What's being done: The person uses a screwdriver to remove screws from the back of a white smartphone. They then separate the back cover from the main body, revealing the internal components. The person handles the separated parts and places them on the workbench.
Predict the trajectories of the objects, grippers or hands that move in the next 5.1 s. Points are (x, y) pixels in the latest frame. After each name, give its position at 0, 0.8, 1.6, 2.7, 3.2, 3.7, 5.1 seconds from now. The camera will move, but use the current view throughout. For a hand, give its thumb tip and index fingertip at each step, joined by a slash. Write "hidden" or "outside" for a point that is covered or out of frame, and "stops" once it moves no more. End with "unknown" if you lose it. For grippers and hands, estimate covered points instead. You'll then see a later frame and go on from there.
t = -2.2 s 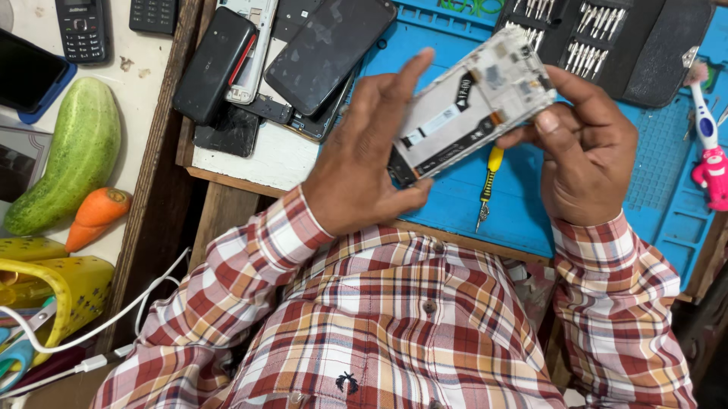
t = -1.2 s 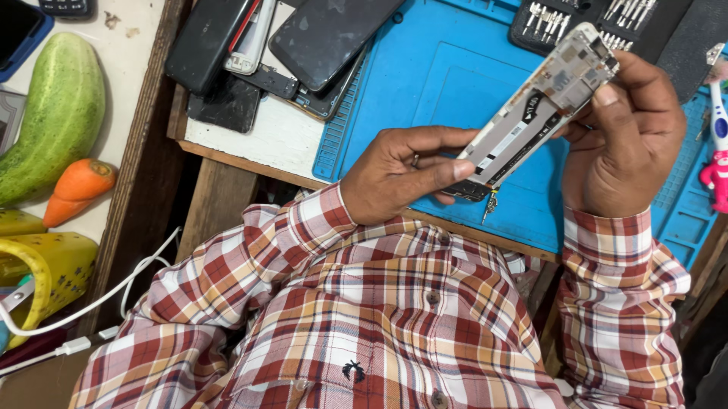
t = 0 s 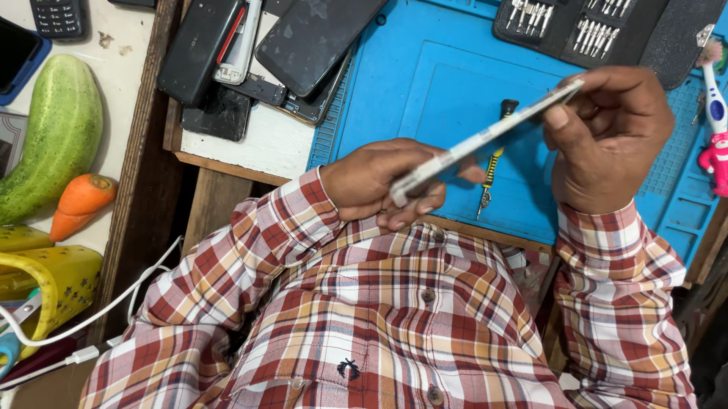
white smartphone with cracked screen and no back cover: (489, 137) (503, 149) (477, 86) (474, 67) (476, 65) (463, 65) (478, 119)
left hand: (443, 153)/(480, 178) (456, 197)/(476, 151) (432, 134)/(434, 81) (424, 116)/(435, 64) (427, 115)/(438, 69) (417, 111)/(433, 61) (459, 189)/(450, 73)
right hand: (556, 104)/(585, 82) (548, 112)/(572, 73) (544, 106)/(567, 52) (499, 146)/(509, 75) (506, 142)/(506, 89) (505, 142)/(501, 94) (475, 162)/(460, 139)

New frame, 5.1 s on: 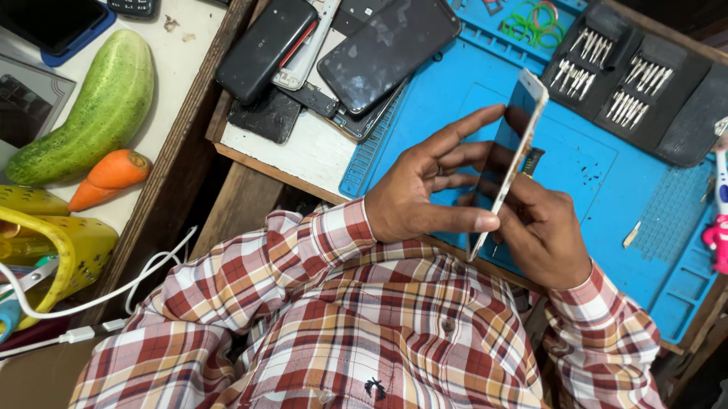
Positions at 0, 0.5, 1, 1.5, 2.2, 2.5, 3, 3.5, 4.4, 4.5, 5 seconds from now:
white smartphone with cracked screen and no back cover: (507, 162) (497, 159) (502, 155) (509, 148) (528, 141) (526, 135) (524, 138) (519, 132) (534, 121) (539, 120) (542, 125)
left hand: (485, 225)/(489, 116) (496, 214)/(480, 106) (468, 176)/(476, 115) (465, 164)/(482, 122) (464, 172)/(482, 127) (461, 165)/(479, 123) (463, 171)/(480, 137) (458, 164)/(474, 133) (464, 160)/(479, 119) (465, 161)/(480, 119) (493, 224)/(487, 112)
right hand: (494, 201)/(483, 177) (518, 196)/(520, 188) (527, 177)/(521, 165) (535, 170)/(525, 160) (557, 163)/(547, 153) (542, 169)/(541, 143) (535, 174)/(539, 145) (532, 173)/(527, 147) (544, 171)/(541, 143) (546, 174)/(547, 146) (523, 193)/(541, 178)

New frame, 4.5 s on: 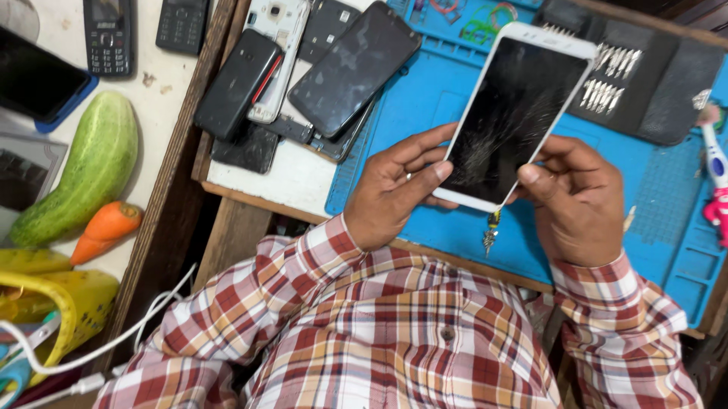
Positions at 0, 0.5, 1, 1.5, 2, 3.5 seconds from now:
white smartphone with cracked screen and no back cover: (513, 117) (515, 123) (508, 139) (510, 153) (507, 145) (498, 150)
left hand: (445, 167)/(456, 123) (479, 227)/(459, 117) (475, 230)/(463, 124) (465, 239)/(468, 140) (471, 233)/(462, 126) (467, 231)/(460, 128)
right hand: (530, 169)/(527, 141) (510, 190)/(526, 174) (492, 197)/(516, 183) (515, 188)/(520, 179) (533, 181)/(527, 181) (538, 170)/(531, 174)

